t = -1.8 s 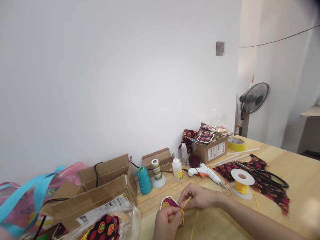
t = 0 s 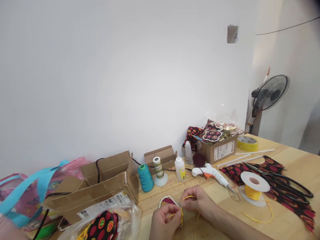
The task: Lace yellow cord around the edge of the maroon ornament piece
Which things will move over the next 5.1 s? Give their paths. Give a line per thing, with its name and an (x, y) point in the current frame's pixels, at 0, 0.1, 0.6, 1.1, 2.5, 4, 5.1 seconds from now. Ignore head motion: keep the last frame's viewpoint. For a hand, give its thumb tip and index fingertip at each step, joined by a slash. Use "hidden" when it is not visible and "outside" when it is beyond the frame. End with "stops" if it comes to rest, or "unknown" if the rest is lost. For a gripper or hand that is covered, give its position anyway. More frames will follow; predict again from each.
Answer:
maroon ornament piece with white scalloped edge: (170, 205) (169, 205) (170, 206) (171, 206) (172, 210) (168, 210) (169, 212)
right hand: (181, 205)/(182, 205) (181, 203)/(183, 205) (181, 201)/(182, 203) (178, 213)/(179, 219) (180, 202)/(181, 207) (183, 206)/(176, 209) (181, 208)/(176, 208)

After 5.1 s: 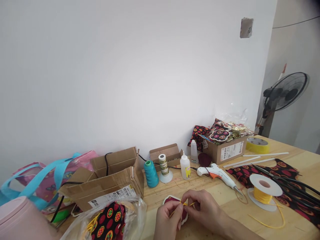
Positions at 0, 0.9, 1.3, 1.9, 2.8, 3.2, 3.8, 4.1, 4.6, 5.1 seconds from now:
maroon ornament piece with white scalloped edge: (175, 208) (175, 209) (175, 209) (179, 214) (179, 215) (178, 214) (175, 211) stops
left hand: (185, 201)/(187, 209) (185, 203)/(187, 202) (185, 204)/(186, 202) (183, 205)/(180, 199) (182, 204)/(179, 199) (183, 205)/(181, 201) (186, 205)/(185, 206) stops
right hand: (186, 205)/(182, 204) (188, 205)/(186, 207) (188, 205)/(185, 208) (187, 207)/(184, 208) (200, 200)/(203, 204) (186, 211)/(184, 206) (185, 202)/(182, 206) (185, 195)/(183, 202) (188, 190)/(189, 197) (188, 194)/(185, 191)

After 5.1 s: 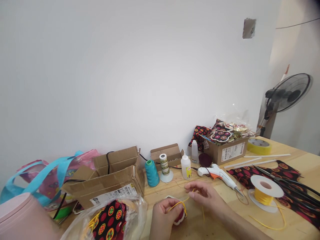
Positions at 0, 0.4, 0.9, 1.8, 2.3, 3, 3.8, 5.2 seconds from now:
maroon ornament piece with white scalloped edge: (176, 210) (179, 212) (182, 213) (182, 214) stops
left hand: (185, 202)/(184, 206) (188, 204)/(187, 207) (184, 201)/(186, 205) (187, 203)/(188, 205) (185, 202)/(186, 203) (189, 205)/(190, 211) (189, 205)/(189, 209) (187, 206)/(188, 207)
right hand: (189, 194)/(186, 190) (186, 197)/(185, 207) (187, 198)/(184, 207) (187, 195)/(185, 200) (186, 194)/(186, 199) (189, 196)/(192, 202) (188, 197)/(189, 202) (189, 195)/(191, 200)

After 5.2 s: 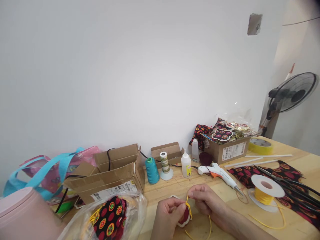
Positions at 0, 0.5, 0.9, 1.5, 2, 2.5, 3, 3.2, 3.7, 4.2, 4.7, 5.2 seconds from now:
maroon ornament piece with white scalloped edge: (181, 213) (181, 212) (180, 212) (178, 210) (178, 211) (180, 212) (178, 207) (176, 206) stops
length of yellow cord: (187, 203) (187, 202) (189, 204) (187, 202) (188, 205) (190, 206) (185, 199) (183, 199) (182, 201) (183, 201) stops
right hand: (189, 193)/(191, 198) (190, 191)/(192, 196) (190, 193)/(192, 198) (190, 191)/(192, 197) (189, 190)/(193, 198) (190, 190)/(192, 197) (190, 198)/(181, 196) (182, 204)/(176, 197) (184, 210)/(177, 200) (186, 204)/(181, 205) (188, 203)/(183, 204) (188, 203)/(184, 206)

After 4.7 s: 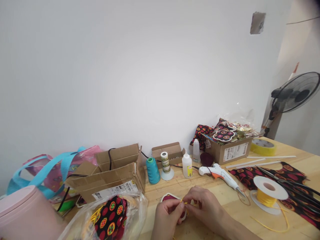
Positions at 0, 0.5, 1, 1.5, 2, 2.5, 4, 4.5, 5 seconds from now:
maroon ornament piece with white scalloped edge: (174, 205) (175, 207) (176, 210) (176, 211) (175, 208) (173, 208) (175, 210) (175, 211) (180, 213)
length of yellow cord: (185, 203) (185, 203) (182, 204) (181, 203) (185, 203) (186, 211) (187, 209) stops
left hand: (185, 201)/(189, 206) (185, 202)/(187, 201) (184, 204)/(183, 203) (184, 204)/(181, 201) (188, 205)/(185, 205) (186, 206)/(184, 208) (190, 207)/(187, 210) (190, 208)/(186, 212) (189, 205)/(187, 209)
right hand: (188, 203)/(183, 205) (188, 204)/(185, 206) (188, 207)/(183, 207) (185, 202)/(181, 208) (189, 199)/(191, 204) (190, 208)/(187, 207) (191, 204)/(186, 209) (186, 203)/(185, 209) (187, 197)/(189, 204)

